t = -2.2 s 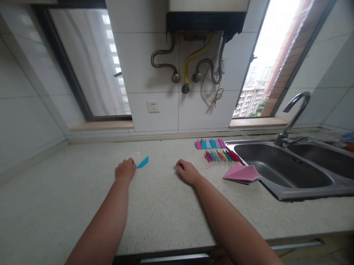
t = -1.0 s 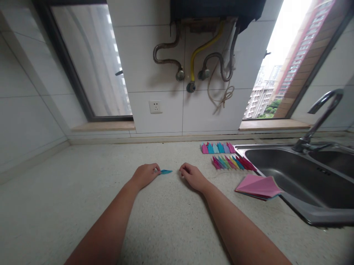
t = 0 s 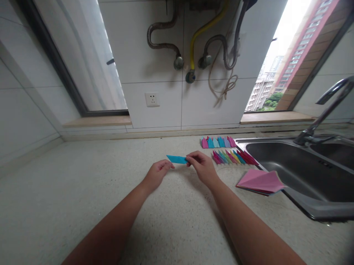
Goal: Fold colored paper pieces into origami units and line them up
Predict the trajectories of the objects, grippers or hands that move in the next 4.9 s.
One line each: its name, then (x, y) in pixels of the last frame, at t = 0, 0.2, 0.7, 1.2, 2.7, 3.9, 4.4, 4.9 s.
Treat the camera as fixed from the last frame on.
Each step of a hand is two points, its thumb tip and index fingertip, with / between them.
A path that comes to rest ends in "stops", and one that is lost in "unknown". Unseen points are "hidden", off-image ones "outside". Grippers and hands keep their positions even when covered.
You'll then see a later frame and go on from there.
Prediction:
left hand: (171, 163)/(174, 169) (173, 167)/(177, 173) (172, 166)/(175, 172) (171, 166)/(174, 177) (172, 166)/(175, 167) (173, 167)/(172, 165) (175, 167)/(177, 167) (176, 168)/(177, 167)
right hand: (187, 158)/(187, 159) (186, 161)/(186, 161) (188, 158)/(188, 160) (185, 161)/(185, 162) (184, 162)/(184, 163) (180, 166)/(180, 163) (181, 163)/(181, 165) (179, 166)/(179, 169)

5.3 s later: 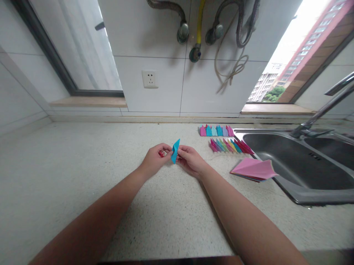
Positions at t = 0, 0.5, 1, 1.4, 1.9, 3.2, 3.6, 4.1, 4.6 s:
blue folded paper origami unit: (175, 151) (175, 151) (175, 150) (177, 147) (176, 149) (170, 146) (165, 142) (180, 135) (210, 148)
left hand: (173, 153)/(172, 151) (172, 155)/(174, 154) (172, 153)/(175, 152) (171, 152)/(172, 153) (171, 153)/(172, 156) (167, 146)/(164, 147) (163, 144)/(161, 145) (170, 154)/(168, 154) (171, 162)/(171, 160)
right hand: (177, 150)/(175, 153) (176, 150)/(176, 154) (176, 150)/(176, 152) (179, 146)/(179, 148) (178, 148)/(178, 150) (176, 150)/(176, 151) (176, 154)/(175, 155) (188, 148)/(188, 149) (214, 154)/(215, 157)

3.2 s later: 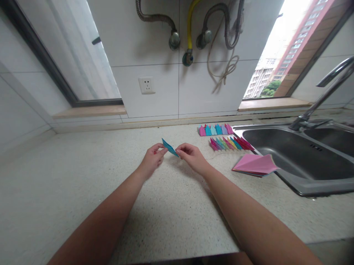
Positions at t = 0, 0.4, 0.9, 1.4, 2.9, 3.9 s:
blue folded paper origami unit: (170, 148) (165, 145) (179, 137) (210, 147) stops
small red glue tube: hidden hidden (160, 155) (164, 163) (166, 164) hidden
left hand: (168, 149)/(165, 150) (164, 147)/(162, 148) (171, 156)/(169, 156) (173, 164)/(173, 162) (174, 166)/(174, 166) (176, 167)/(174, 170)
right hand: (176, 152)/(176, 152) (177, 156)/(176, 156) (188, 149)/(188, 150) (215, 153)/(215, 155) (215, 152)/(216, 153) (180, 174)/(183, 173)

